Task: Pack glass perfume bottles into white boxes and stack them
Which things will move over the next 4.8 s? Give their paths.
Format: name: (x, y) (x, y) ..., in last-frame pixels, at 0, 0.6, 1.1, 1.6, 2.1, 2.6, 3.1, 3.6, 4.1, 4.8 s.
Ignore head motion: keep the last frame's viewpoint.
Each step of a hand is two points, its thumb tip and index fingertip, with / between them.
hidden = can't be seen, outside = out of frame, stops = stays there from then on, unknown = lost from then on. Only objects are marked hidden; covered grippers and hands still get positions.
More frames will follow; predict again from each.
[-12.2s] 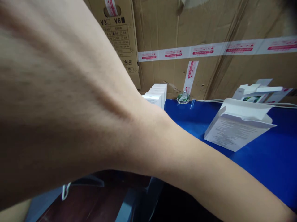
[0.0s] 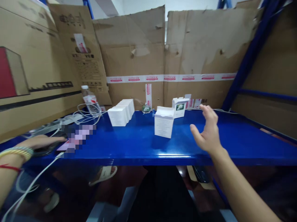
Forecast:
right hand: (191, 125)/(200, 106) (191, 129)/(199, 113) (170, 128)/(179, 110) (165, 130)/(164, 121) (165, 128)/(169, 114) (167, 127)/(170, 112) (165, 128)/(174, 116) (167, 127)/(172, 114) (168, 125)/(168, 117) (174, 116)/(171, 116)

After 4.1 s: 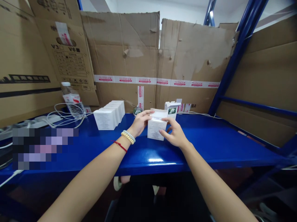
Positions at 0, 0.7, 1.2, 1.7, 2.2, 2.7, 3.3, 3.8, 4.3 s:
white perfume box with small printed text: (156, 126) (157, 128) (157, 129) (156, 128) (157, 126) (149, 129) (103, 123) (105, 122) (100, 121)
left hand: (152, 117)/(152, 112) (151, 118)/(155, 116) (156, 118)/(155, 117) (156, 126)/(153, 119) (157, 128)/(157, 116) (154, 132)/(147, 119) (111, 125)/(94, 115) (113, 123)/(93, 110) (142, 114)/(143, 111)
right hand: (161, 130)/(161, 121) (166, 120)/(164, 120) (167, 120)/(167, 119) (162, 130)/(162, 119) (160, 132)/(161, 118) (157, 136)/(164, 115) (156, 140)/(158, 123) (165, 114)/(183, 108) (165, 118)/(175, 113)

